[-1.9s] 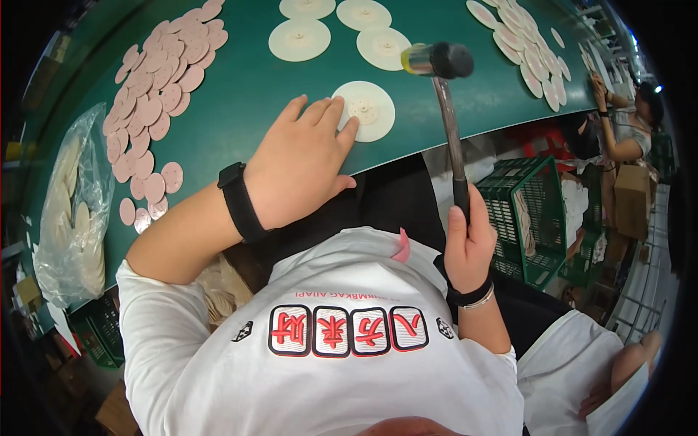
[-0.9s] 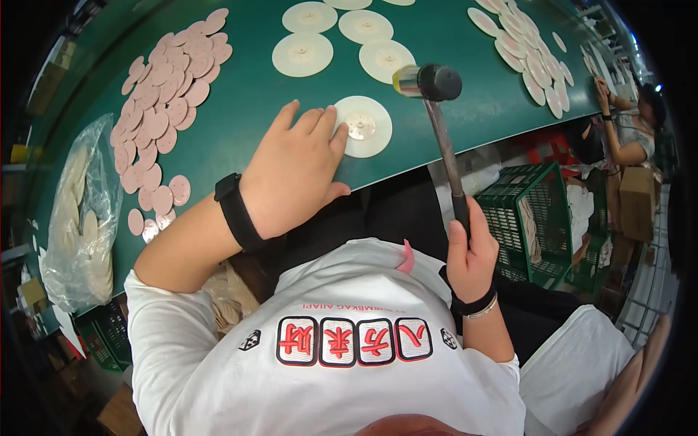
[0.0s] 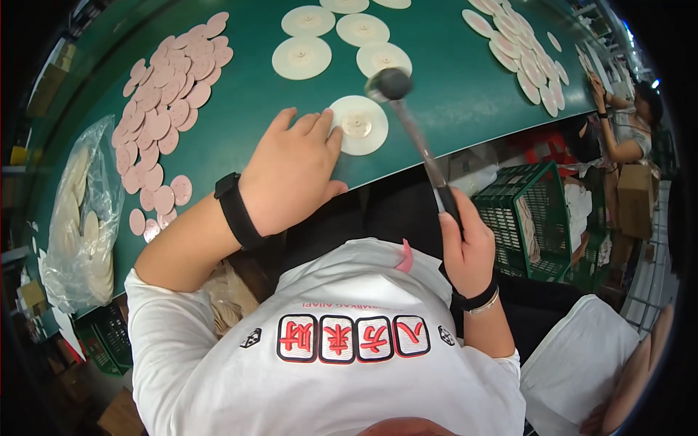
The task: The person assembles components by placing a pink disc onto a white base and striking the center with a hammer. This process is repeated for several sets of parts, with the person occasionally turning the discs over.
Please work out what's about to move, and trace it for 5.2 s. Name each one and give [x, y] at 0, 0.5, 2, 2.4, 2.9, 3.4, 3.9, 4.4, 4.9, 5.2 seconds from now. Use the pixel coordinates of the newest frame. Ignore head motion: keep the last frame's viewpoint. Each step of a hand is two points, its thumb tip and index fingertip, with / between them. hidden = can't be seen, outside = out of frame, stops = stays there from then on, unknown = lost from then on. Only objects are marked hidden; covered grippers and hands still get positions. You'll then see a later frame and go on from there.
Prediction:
mallet with yellow and black head: [418, 142] [405, 151] [432, 143] [447, 124] [475, 111] [559, 97] [447, 52] [456, 62] [448, 60] [453, 54]
white disc with pink center: [357, 125] [353, 121] [356, 139] [378, 145] [388, 181] [499, 47] stops
white disc with pink center: [384, 61] [384, 61] [384, 61] [384, 61] [384, 61] [384, 61] [384, 61] [384, 61] [376, 74] [376, 120]
left hand: [334, 181]/[336, 129] [349, 192]/[344, 151] [349, 187]/[357, 150] [368, 134]/[369, 133] [375, 159]/[385, 169] [374, 214]/[392, 179] [374, 191]/[387, 174] [370, 175]/[378, 144] [376, 130]/[378, 89] [375, 175]/[371, 130]
right hand: [437, 216]/[444, 190] [436, 216]/[444, 195] [444, 220]/[437, 218] [437, 213]/[437, 209] [431, 192]/[443, 183] [503, 91]/[509, 100] [438, 102]/[437, 111] [437, 101]/[439, 109] [431, 101]/[432, 109] [447, 97]/[438, 106]

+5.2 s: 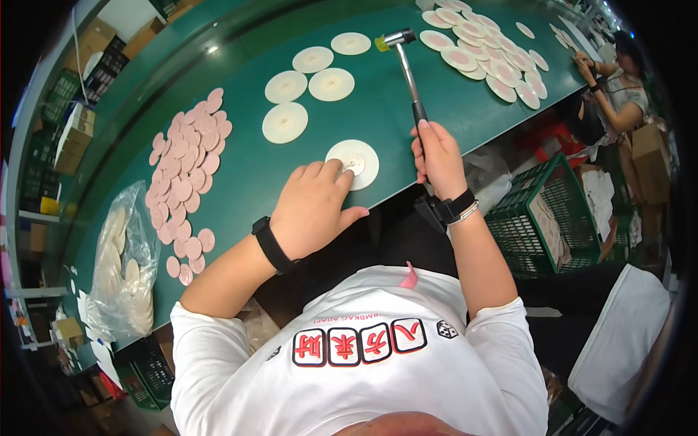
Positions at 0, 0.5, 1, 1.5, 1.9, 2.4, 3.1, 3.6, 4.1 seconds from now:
mallet with yellow and black head: [411, 84] [387, 181] [384, 179] [382, 176] [404, 168] [388, 180] [409, 169] [381, 175] [392, 171]
left hand: [361, 212]/[350, 174] [355, 224]/[351, 179] [352, 224]/[351, 179] [363, 235]/[362, 192] [345, 216]/[343, 175] [361, 234]/[359, 195] [346, 217]/[345, 173] [343, 218]/[338, 176] [344, 223]/[340, 180]
right hand: [415, 126]/[411, 136] [422, 240]/[426, 219] [418, 232]/[422, 210] [422, 225]/[426, 209] [431, 230]/[434, 211] [426, 228]/[430, 210] [426, 235]/[430, 214] [419, 226]/[419, 206] [419, 228]/[423, 206]

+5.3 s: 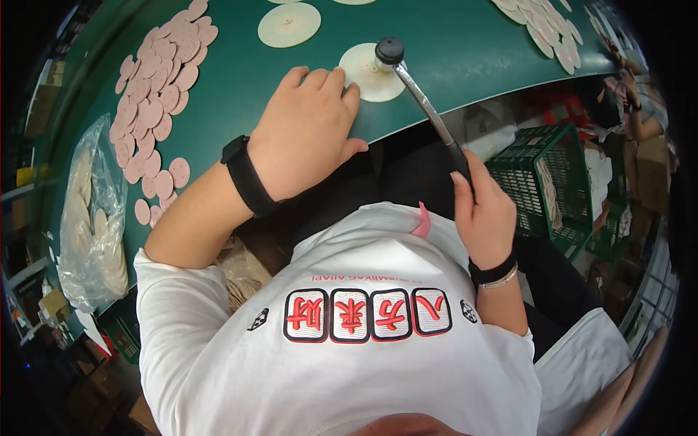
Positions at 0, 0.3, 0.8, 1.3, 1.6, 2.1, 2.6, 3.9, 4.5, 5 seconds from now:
mallet with yellow and black head: [424, 106] [461, 78] [426, 22] [410, 27] [416, 26] [408, 33] [424, 36] [520, 16] [485, 39] [391, 74]
white disc with pink center: [373, 72] [375, 78] [371, 110] [390, 108] [384, 96] [372, 84] [368, 48] [452, 19] hidden hidden
white disc with pink center: [289, 24] [289, 24] [289, 24] [289, 24] [289, 24] [289, 24] [289, 24] [289, 24] [289, 24] [313, 54]
left hand: [352, 143]/[349, 89] [362, 147]/[381, 94] [357, 145]/[378, 113] [364, 89]/[382, 95] [380, 84]/[399, 82] [354, 78]/[365, 74] [352, 65]/[348, 42] [341, 63]/[346, 50] [350, 101]/[345, 64] [328, 118]/[318, 68]
right hand: [462, 174]/[469, 151] [467, 153]/[464, 140] [416, 64]/[413, 77] [396, 61]/[395, 78] [400, 61]/[395, 74] [404, 67]/[393, 81] [413, 73]/[413, 89] [478, 26]/[495, 40] [482, 87]/[474, 89] [428, 139]/[427, 117]

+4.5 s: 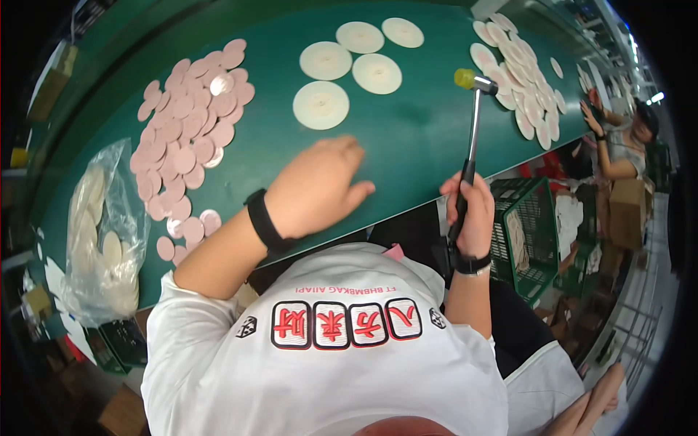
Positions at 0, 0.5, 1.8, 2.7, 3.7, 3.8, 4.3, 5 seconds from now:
mallet with yellow and black head: [473, 136] [393, 160] [384, 142] [376, 163] [382, 158] [382, 156] [411, 158] [407, 160]
white disc with pink center: [321, 105] [337, 141] [329, 134] [329, 134] [337, 141] stops
left hand: [362, 187]/[360, 153] [339, 193]/[337, 150] [343, 195]/[342, 153] [322, 180]/[317, 145] [329, 191]/[331, 158] [330, 191]/[335, 157] [312, 175]/[323, 147] [333, 170]/[339, 135]
right hand: [463, 178]/[456, 177] [414, 217]/[416, 198] [409, 205]/[411, 180] [402, 213]/[406, 188] [408, 210]/[412, 186] [410, 207]/[413, 181] [420, 222]/[425, 196] [416, 223]/[417, 208]

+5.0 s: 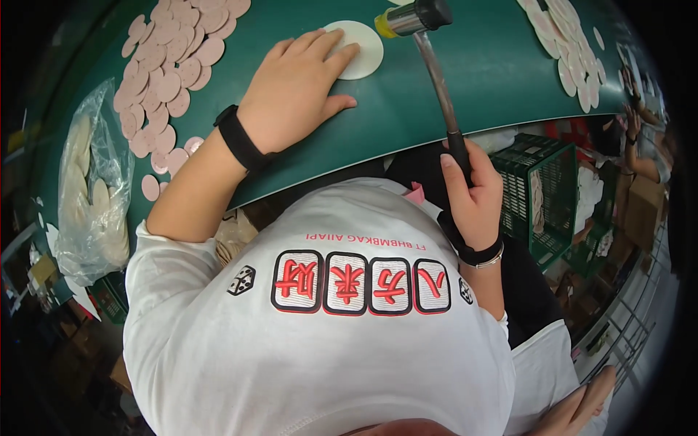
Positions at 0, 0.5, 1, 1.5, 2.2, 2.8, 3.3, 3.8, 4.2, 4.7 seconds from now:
mallet with yellow and black head: [438, 85] [431, 72] [473, 52] [481, 52] [573, 56] [525, 51] [377, 72] [388, 63] [385, 54] [393, 78]
white disc with pink center: [350, 50] [338, 54] [377, 81] [386, 95] [545, 22] hidden hidden hidden hidden hidden
white disc with pink center: outside outside outside outside outside [333, 4] [315, 44] [320, 46] [324, 48] [317, 36]
left hand: [347, 86]/[356, 45] [334, 77]/[331, 56] [341, 50]/[357, 70] [368, 74]/[385, 84] [363, 100]/[374, 77] [344, 63]/[325, 29] [339, 108]/[317, 72] [341, 118]/[320, 72] [342, 113]/[317, 79] [333, 94]/[311, 55]
right hand: [444, 160]/[447, 142] [438, 147]/[439, 137] [437, 110]/[441, 107] [431, 111]/[442, 103] [541, 52]/[545, 62] [497, 79]/[491, 83] [431, 138]/[434, 110] [417, 134]/[425, 106] [423, 123]/[431, 97] [425, 140]/[431, 120]

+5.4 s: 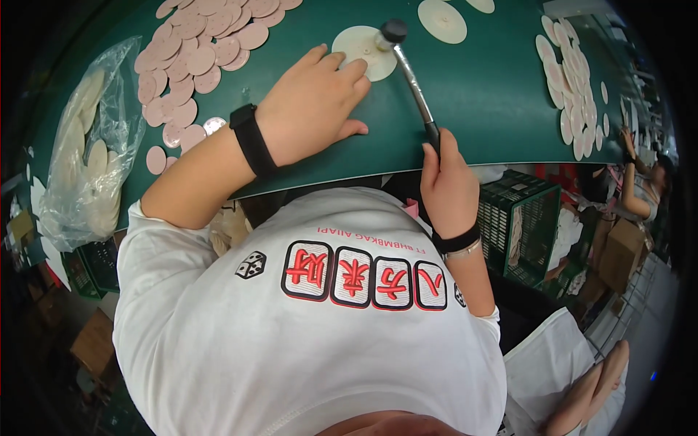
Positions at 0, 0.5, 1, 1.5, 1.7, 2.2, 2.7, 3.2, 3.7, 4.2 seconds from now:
mallet with yellow and black head: [414, 87] [429, 85] [405, 93] [422, 81] [401, 96] [389, 92] [386, 104] [439, 97] [446, 85] [471, 92]
white disc with pink center: [364, 53] [357, 56] [361, 61] [353, 64] [357, 67] [360, 70] [362, 71] [349, 76] [360, 78] [381, 131]
left hand: [360, 121]/[355, 82] [362, 123]/[355, 84] [350, 116]/[347, 79] [359, 132]/[349, 102] [355, 132]/[348, 103] [344, 132]/[344, 105] [343, 131]/[338, 113] [350, 100]/[356, 63] [343, 48]/[345, 52] [377, 82]/[389, 102]
right hand: [431, 148]/[442, 132] [438, 161]/[448, 143] [419, 152]/[430, 134] [425, 161]/[435, 144] [422, 157]/[431, 134] [415, 152]/[425, 127] [419, 162]/[424, 138] [437, 162]/[436, 147] [431, 155]/[432, 151] [422, 140]/[435, 135]

